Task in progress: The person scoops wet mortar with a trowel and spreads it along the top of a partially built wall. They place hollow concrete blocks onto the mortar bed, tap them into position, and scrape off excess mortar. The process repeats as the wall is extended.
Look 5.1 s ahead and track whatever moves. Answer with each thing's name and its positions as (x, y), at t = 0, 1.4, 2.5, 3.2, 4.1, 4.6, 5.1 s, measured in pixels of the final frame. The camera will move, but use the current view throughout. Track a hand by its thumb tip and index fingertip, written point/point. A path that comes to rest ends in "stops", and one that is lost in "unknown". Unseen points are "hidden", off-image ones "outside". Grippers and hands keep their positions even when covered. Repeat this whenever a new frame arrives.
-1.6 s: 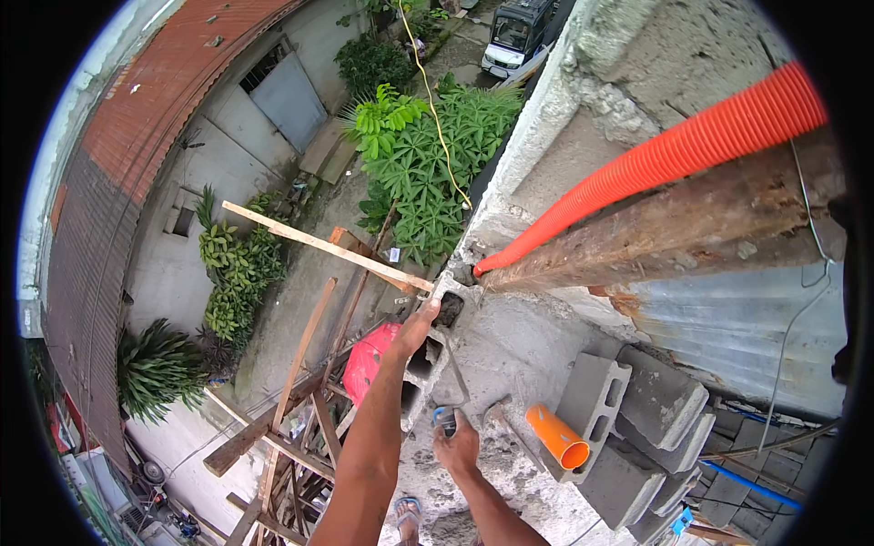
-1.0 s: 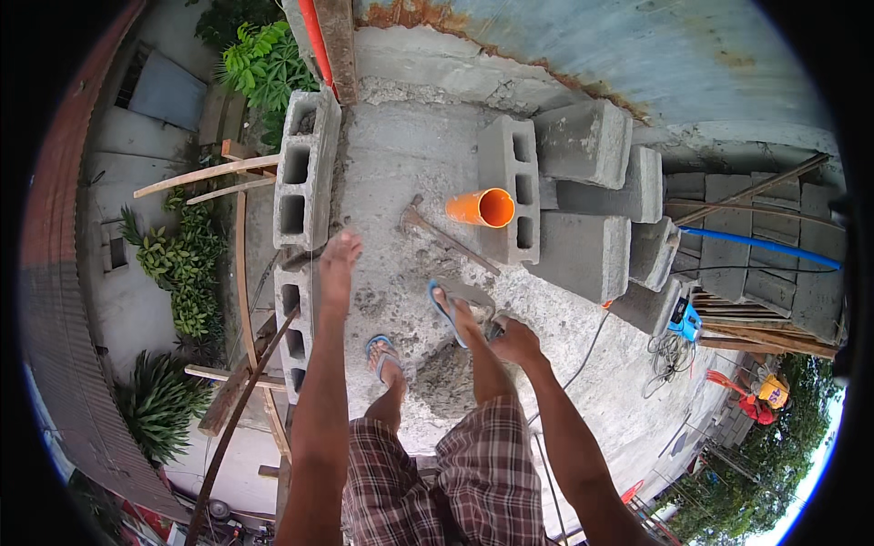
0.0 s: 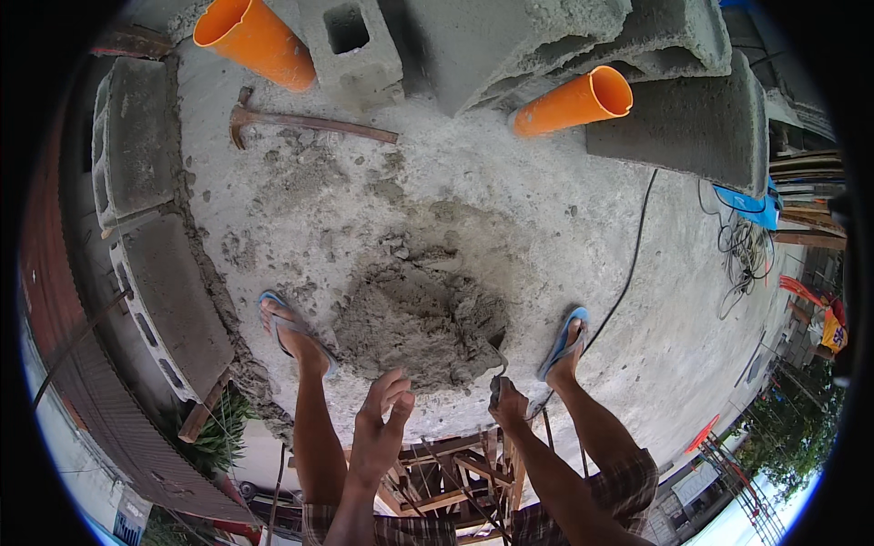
steel masonry trowel: (500, 363) (399, 326) (89, 74) hidden (125, 75) (202, 131) (448, 326)
left hand: (412, 396)/(396, 372) (122, 265)/(150, 254) (129, 51)/(151, 58) (136, 50)/(152, 62) (103, 95)/(120, 97) (112, 211)/(128, 208) (320, 377)/(302, 355)
right hand: (499, 389)/(506, 380) (389, 365)/(398, 351) (82, 98)/(82, 104) unknown

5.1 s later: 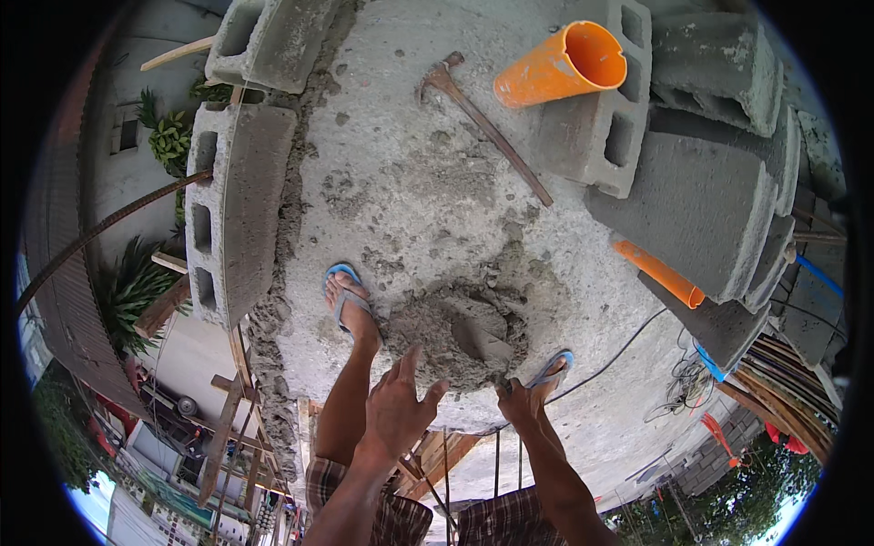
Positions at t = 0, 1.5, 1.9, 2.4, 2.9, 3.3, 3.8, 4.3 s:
steel masonry trowel: (479, 348) (284, 122) (239, 121) (257, 119) (268, 169) (266, 197) (520, 262) (497, 400)
left hand: (448, 382)/(415, 350) (174, 49)/(195, 79) (215, 29)/(236, 56) (235, 49)/(237, 78) (205, 68)/(233, 87) (198, 104)/(230, 134) (434, 411)/(424, 365) (469, 416)/(448, 393)
right hand: (500, 390)/(511, 385) (269, 185)/(278, 172) (206, 173)/(221, 167) (230, 203)/(254, 162) (256, 247)/(274, 206) (267, 250)/(283, 200) (516, 309)/(530, 301) (495, 430)/(503, 428)

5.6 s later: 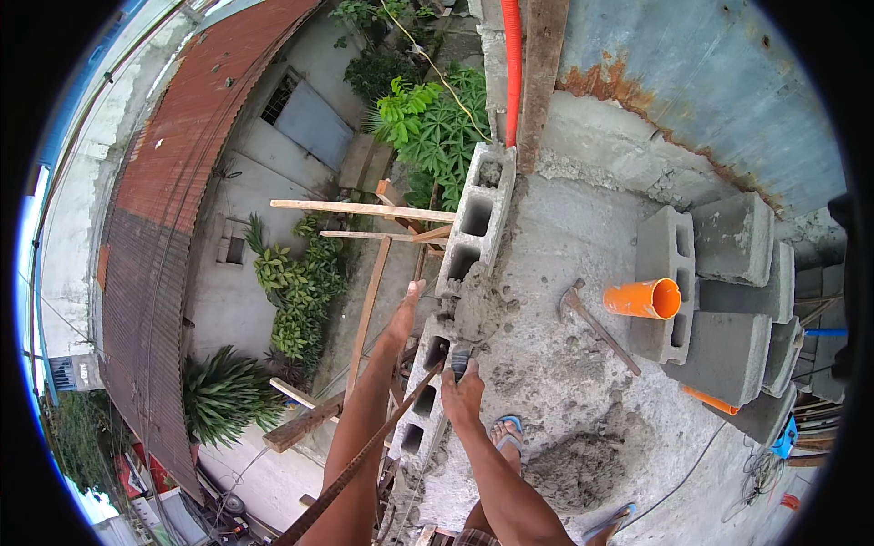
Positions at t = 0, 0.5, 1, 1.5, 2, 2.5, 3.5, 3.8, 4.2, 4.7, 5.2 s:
steel masonry trowel: (468, 334) (486, 302) (485, 353) (516, 379) (626, 433) (580, 488) (593, 483) (572, 359) (517, 201) (501, 183) (527, 209)
left hand: (413, 287)/(421, 288) (436, 300)/(441, 304) (422, 309)/(430, 318) (389, 320)/(408, 320) outside/(576, 537) (581, 532)/(572, 524) (528, 487)/(524, 478) (456, 295)/(469, 302) (470, 134)/(474, 152) (501, 135)/(501, 158) (498, 136)/(502, 162)
right hand: (452, 378)/(460, 373) (494, 356)/(505, 328) (514, 407)/(514, 374) (526, 434)/(535, 412) (623, 470)/(631, 456) (579, 520)/(584, 515) (584, 507)/(587, 501) (568, 393)/(568, 388) (510, 226)/(510, 227) (481, 203)/(487, 217) (531, 261)/(538, 232)

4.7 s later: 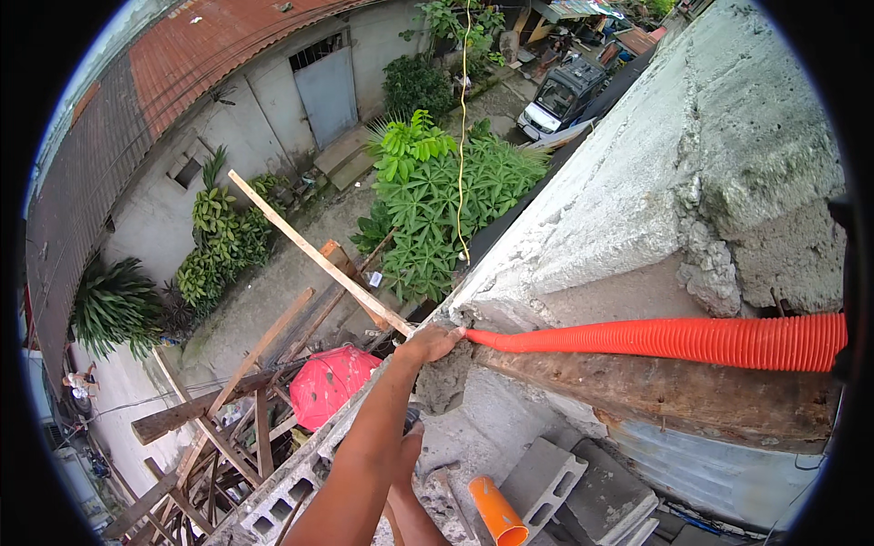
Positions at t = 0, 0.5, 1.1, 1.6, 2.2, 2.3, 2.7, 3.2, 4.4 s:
steel masonry trowel: (429, 400) (439, 435) (455, 419) (469, 404) (493, 430) (497, 429) (484, 435) (424, 475) outside
left hand: (464, 328)/(451, 336) (461, 326)/(450, 340) (470, 320)/(460, 335) (468, 319)/(460, 330) (456, 346)/(454, 343) (453, 347)/(453, 345) (452, 333)/(451, 327) (389, 374)/(387, 376) outside
right hand: (397, 418)/(398, 422) (414, 487)/(435, 465) (463, 471)/(473, 442) (458, 458)/(470, 434) (469, 485)/(490, 473) (474, 488)/(490, 479) (466, 496)/(475, 489) (404, 488)/(423, 468) outside

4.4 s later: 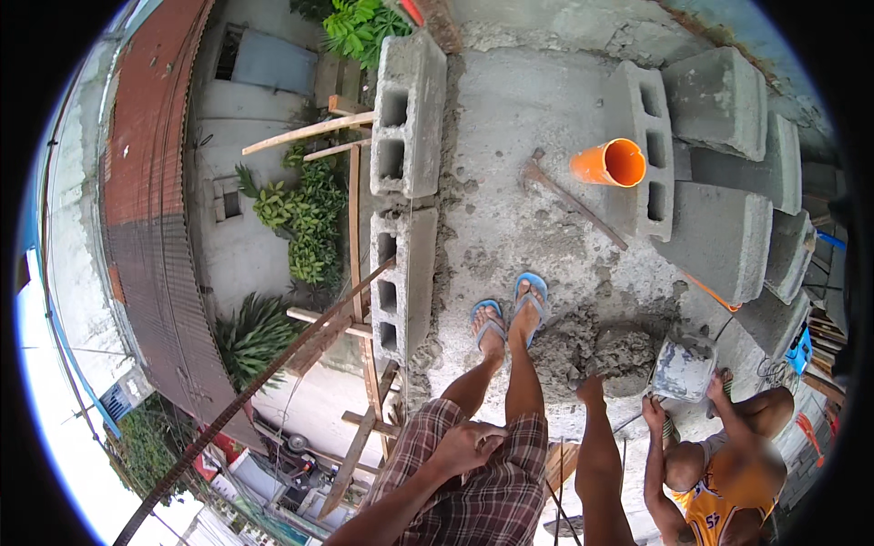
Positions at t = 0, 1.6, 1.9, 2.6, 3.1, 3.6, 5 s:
hollow concrete block: (713, 240) (730, 227) (707, 289) (406, 508) (411, 479) (406, 450) (517, 332)
left hand: (496, 444)/(499, 430) (556, 532)/(553, 530) outside/(559, 536) (394, 459)/(414, 443) (421, 479)/(430, 477) (419, 473)/(417, 469) (504, 378)/(502, 379)
right hand: (573, 388)/(592, 372) (744, 237)/(727, 242) (756, 277)/(737, 270) outside/(468, 531) (432, 486)/(418, 478) (422, 425)/(411, 427) (568, 295)/(556, 292)

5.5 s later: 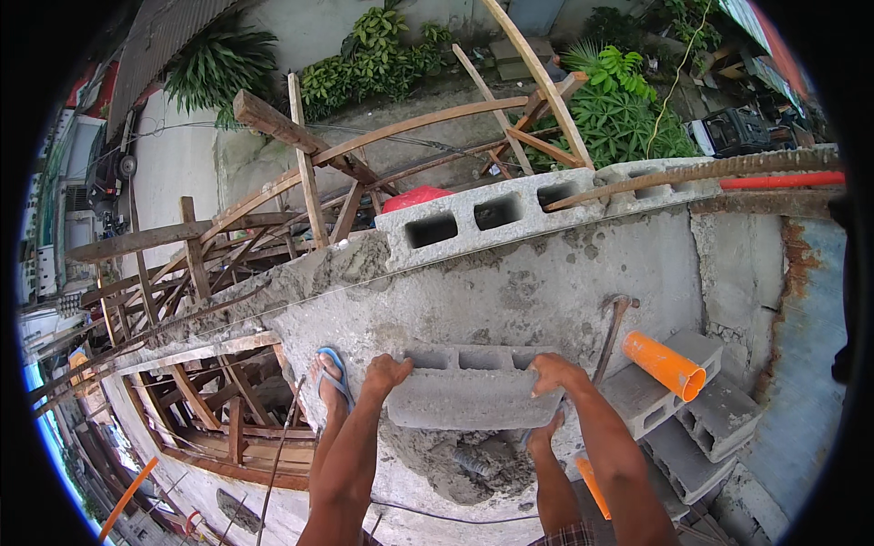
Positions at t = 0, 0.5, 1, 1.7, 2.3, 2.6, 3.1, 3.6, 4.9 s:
claw hammer: (610, 337) (609, 349) (502, 391) (481, 395) (487, 379) (479, 386) (466, 390) (486, 400) (477, 400)
left hand: (405, 363)/(386, 364) (411, 334)/(392, 338) (404, 334)/(404, 332) (408, 335)/(404, 338) stops
right hand: (537, 397)/(531, 377) (611, 345)/(621, 340) (483, 401)/(494, 387) (458, 398)/(473, 391) (457, 382)/(476, 377) (456, 388)/(474, 383) (450, 395)/(466, 383) (457, 404)/(473, 392) (450, 400)/(469, 388)

